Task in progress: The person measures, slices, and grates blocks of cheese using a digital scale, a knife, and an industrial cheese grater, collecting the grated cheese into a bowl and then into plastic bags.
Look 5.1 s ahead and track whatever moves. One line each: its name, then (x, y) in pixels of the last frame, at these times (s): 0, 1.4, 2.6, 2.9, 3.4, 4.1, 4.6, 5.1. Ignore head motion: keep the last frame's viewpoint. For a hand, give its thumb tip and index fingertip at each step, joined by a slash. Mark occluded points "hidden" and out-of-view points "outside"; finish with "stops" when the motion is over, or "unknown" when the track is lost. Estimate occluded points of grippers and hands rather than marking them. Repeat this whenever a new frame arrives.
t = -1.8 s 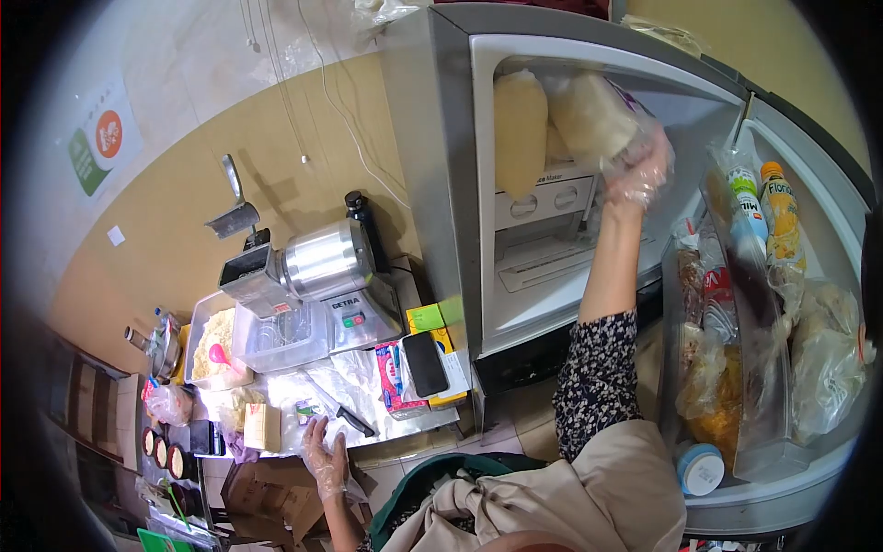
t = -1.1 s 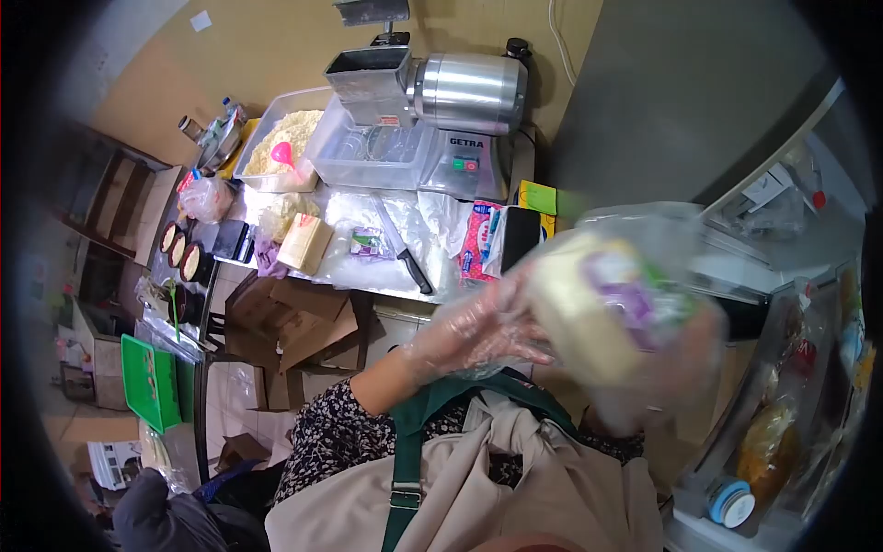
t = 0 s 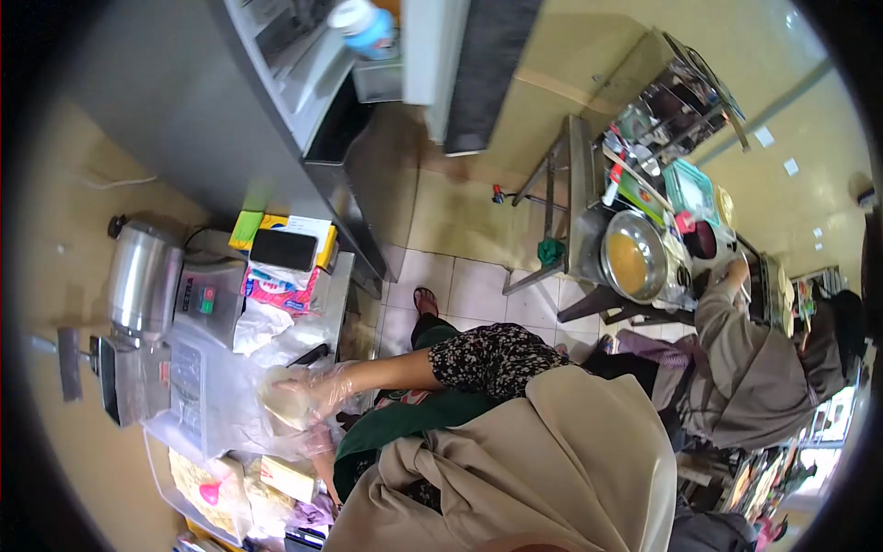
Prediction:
white cheese block: (287, 402) (300, 439) (311, 432) (299, 438) (318, 444) (276, 401) hidden hidden
clear plastic bag with purple and green label: (294, 407) (287, 417) (295, 438) (286, 442) (297, 432) (254, 482) (262, 460) (270, 459)
left hand: (286, 404)/(301, 392) (290, 444)/(261, 438) (257, 454)/(260, 439) (255, 465)/(258, 449) (284, 460)/(282, 446) (251, 500)/(252, 494) (262, 481)/(262, 476) (269, 504)/(252, 472)
right hand: (313, 425)/(272, 383) (304, 449)/(280, 438) (317, 425)/(307, 426) (297, 400)/(297, 413) (311, 427)/(318, 433) (273, 403)/(274, 397) (248, 446)/(231, 427) (240, 410)/(249, 421)

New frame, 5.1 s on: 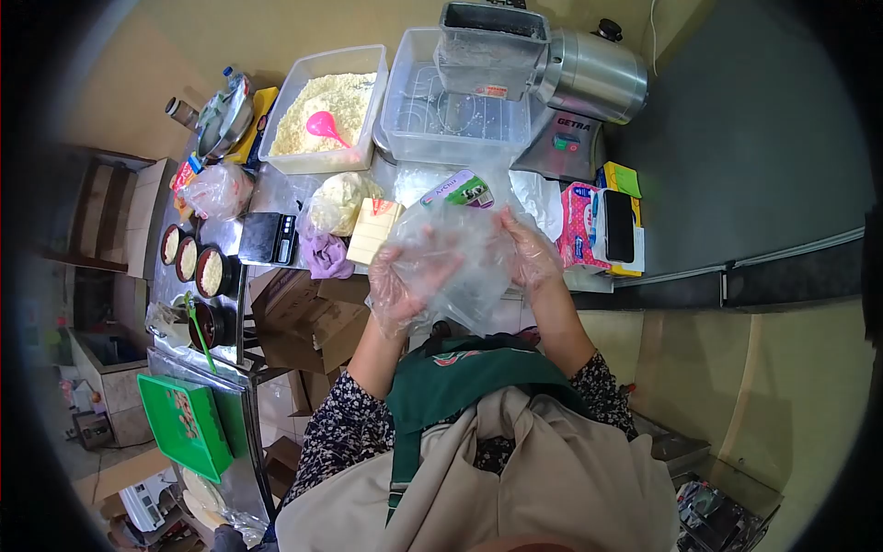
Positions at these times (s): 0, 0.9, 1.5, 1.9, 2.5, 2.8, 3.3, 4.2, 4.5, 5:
white cheese block: hidden hidden hidden (490, 211) (479, 213) (526, 205) (459, 220) (459, 234) (469, 236) (468, 237)
clear plastic bag with purple and green label: (455, 246) (448, 273) (445, 223) (429, 217) (372, 227) (446, 208) (457, 236) (474, 208) stops
black-handled knife: (507, 242) (507, 242) (507, 242) (507, 242) (507, 242) (507, 242) (514, 237) (529, 225) (514, 241) (475, 246)
left hand: (402, 246)/(435, 220) (370, 216)/(378, 203) (407, 229)/(433, 223) (392, 259)/(388, 215) (363, 278)/(357, 246) (416, 248)/(425, 218) (425, 240)/(414, 221) (449, 252)/(437, 208) (474, 261)/(450, 222) (441, 196)/(432, 162)
right hand: (506, 208)/(490, 216) (504, 238)/(514, 231) (442, 297)/(432, 280) (492, 255)/(492, 232) (476, 233)/(485, 187) (526, 210)/(531, 188) (466, 248)/(467, 196) (546, 263)/(556, 246) (537, 292)/(545, 288) (499, 291)/(503, 288)

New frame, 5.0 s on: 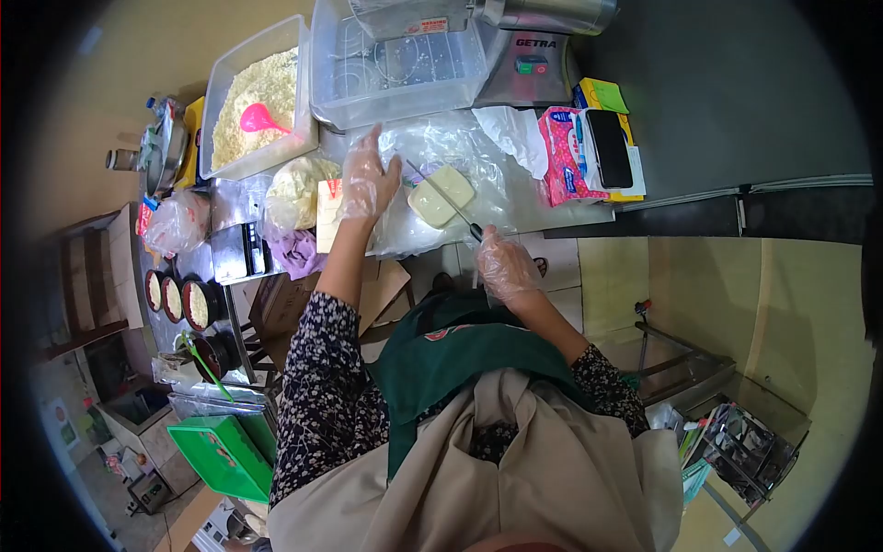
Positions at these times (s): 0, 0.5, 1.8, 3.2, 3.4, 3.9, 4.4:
white cheese block: (440, 196) (440, 196) (440, 196) (447, 189) (445, 192) (439, 185) outside
black-handled knife: (450, 204) (448, 204) (449, 207) (476, 157) stops
left hand: (398, 159)/(377, 125) (434, 141)/(437, 126) (437, 143)/(438, 119) (442, 225)/(408, 182) (438, 225)/(401, 183) (439, 217)/(396, 183) (432, 216)/(387, 175)
right hand: (488, 248)/(492, 243) (486, 249)/(492, 239) (472, 239)/(485, 236) (447, 181)/(457, 167) (444, 183)/(442, 176) (438, 177)/(428, 173) outside

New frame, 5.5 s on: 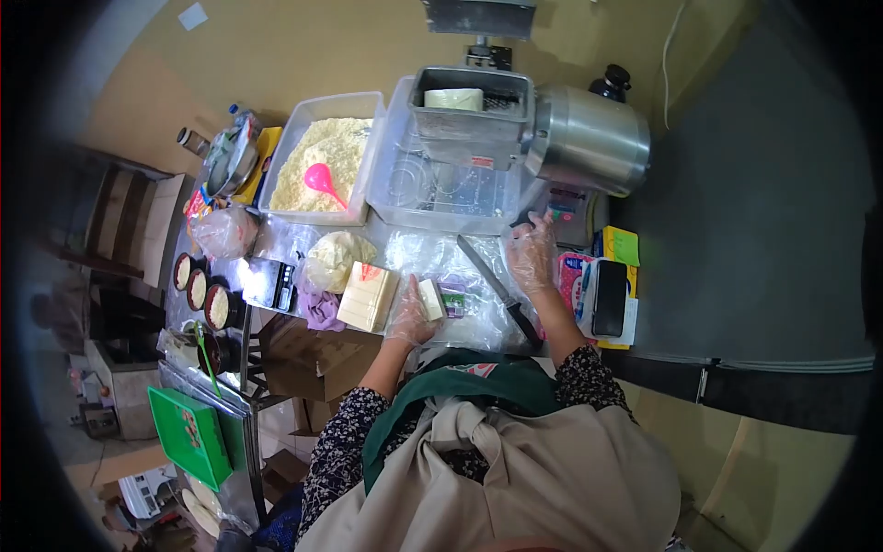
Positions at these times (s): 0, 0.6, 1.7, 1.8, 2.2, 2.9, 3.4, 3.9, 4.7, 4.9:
metal grater pusher lever: (479, 17) (479, 17) (476, 48) (466, 74) (449, 89) hidden hidden hidden hidden hidden
left hand: (441, 322)/(408, 276) (434, 324)/(408, 276) (438, 332)/(404, 286) (438, 333)/(404, 286) (437, 332)/(403, 285) (475, 5)/outside (513, 11)/(479, 41) (512, 20)/(479, 52) (523, 34)/(491, 52) (512, 34)/(486, 52)
right hand: (513, 242)/(521, 231) (520, 228)/(531, 225) outside outside (440, 15)/(431, 39) (439, 9)/(455, 10) (474, 20)/(459, 14) unknown

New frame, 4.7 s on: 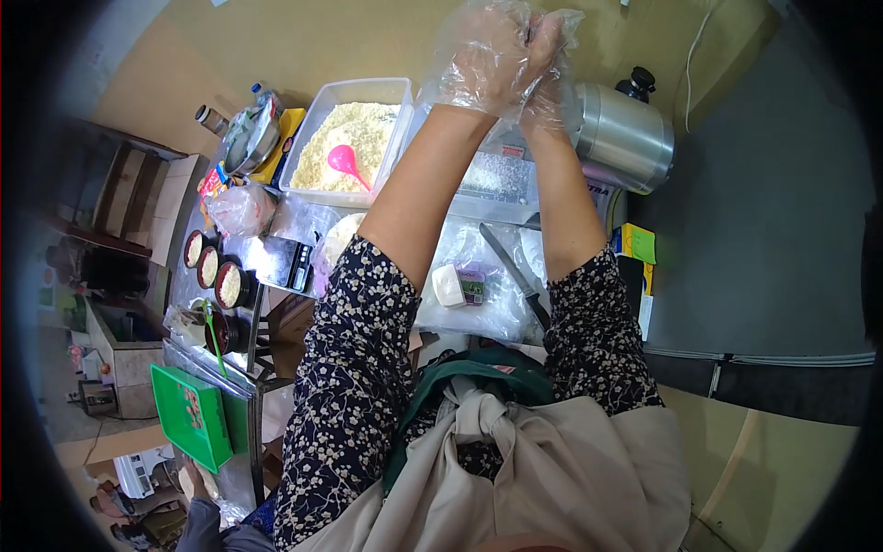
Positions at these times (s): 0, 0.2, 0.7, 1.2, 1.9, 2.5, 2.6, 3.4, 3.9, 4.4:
left hand: (569, 23)/(534, 39) (557, 22)/(528, 39) (555, 28)/(526, 43) (538, 24)/(513, 36) (529, 17)/(502, 34) (526, 17)/(496, 38) (527, 15)/(495, 36) (533, 27)/(509, 39) (543, 33)/(523, 35) (543, 36)/(519, 43)
right hand: (544, 21)/(508, 21) (540, 16)/(503, 30) (523, 20)/(489, 33) (522, 23)/(493, 26) unknown

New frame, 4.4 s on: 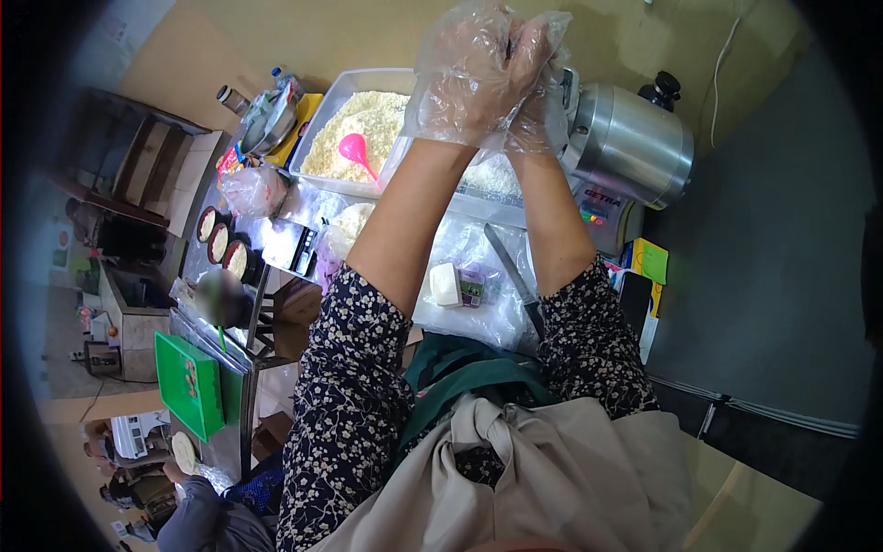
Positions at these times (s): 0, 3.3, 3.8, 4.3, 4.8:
left hand: (549, 32)/(525, 39) (524, 57)/(502, 60) (527, 65)/(518, 62) (529, 70)/(522, 67) (531, 74)/(528, 74)

